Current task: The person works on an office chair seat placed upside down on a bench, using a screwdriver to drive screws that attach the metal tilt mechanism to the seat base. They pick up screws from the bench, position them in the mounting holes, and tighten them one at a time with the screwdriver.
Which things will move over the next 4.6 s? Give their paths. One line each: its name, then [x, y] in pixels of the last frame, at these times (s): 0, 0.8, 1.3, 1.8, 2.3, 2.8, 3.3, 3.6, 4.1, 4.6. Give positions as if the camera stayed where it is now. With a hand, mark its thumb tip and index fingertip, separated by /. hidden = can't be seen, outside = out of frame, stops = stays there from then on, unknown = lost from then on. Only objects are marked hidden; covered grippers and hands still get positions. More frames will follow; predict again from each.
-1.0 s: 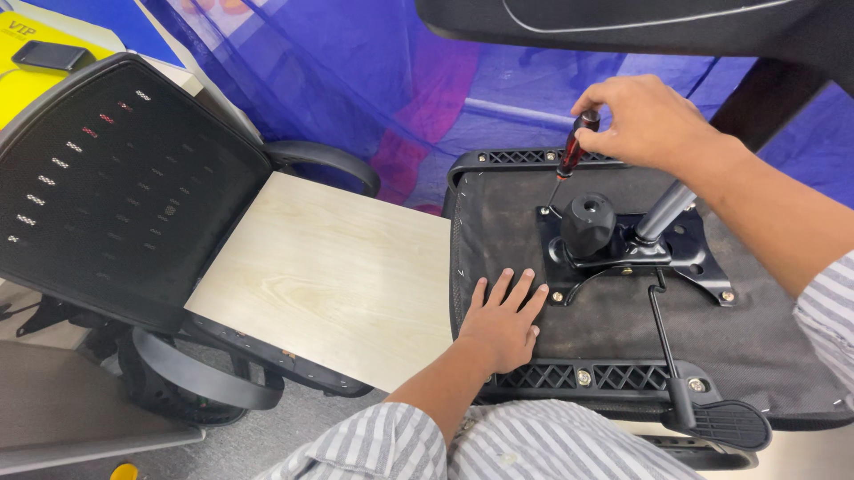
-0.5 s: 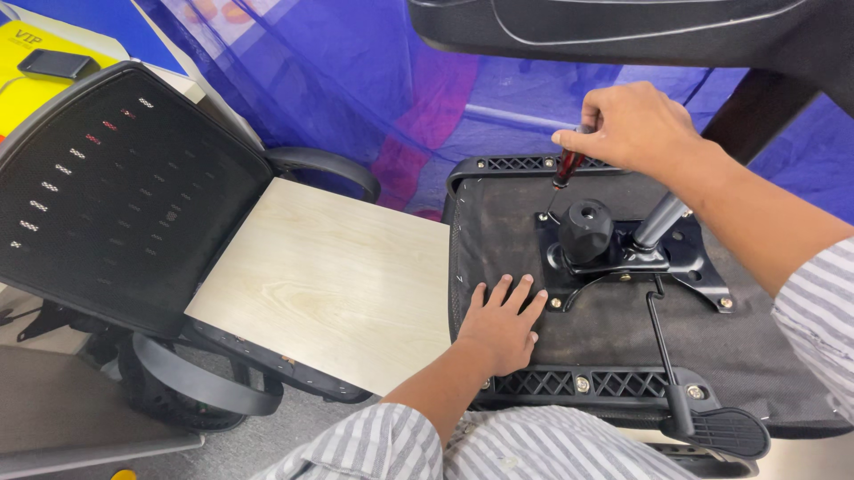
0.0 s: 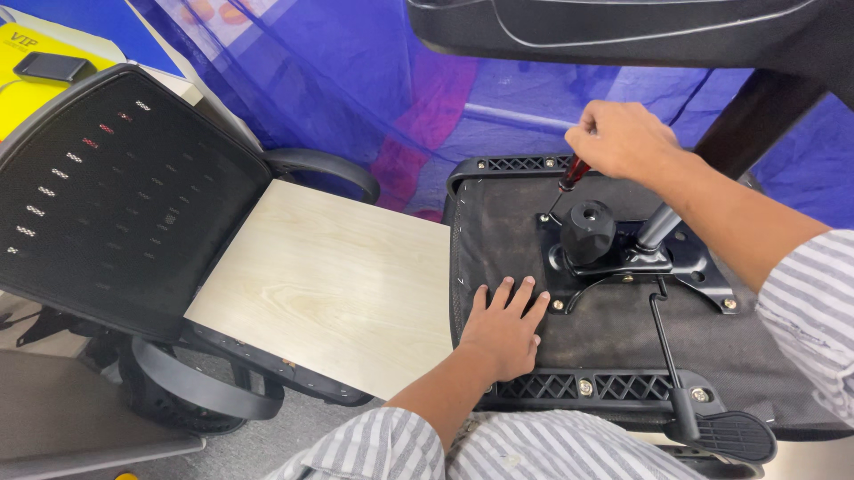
right hand: [575, 136]/[590, 140] [558, 138]/[569, 113] [572, 140]/[561, 109] [560, 137]/[572, 115] [555, 144]/[602, 135] [564, 121]/[565, 122] [577, 142]/[585, 112] [559, 146]/[579, 111] [572, 134]/[592, 116] [570, 137]/[588, 118]

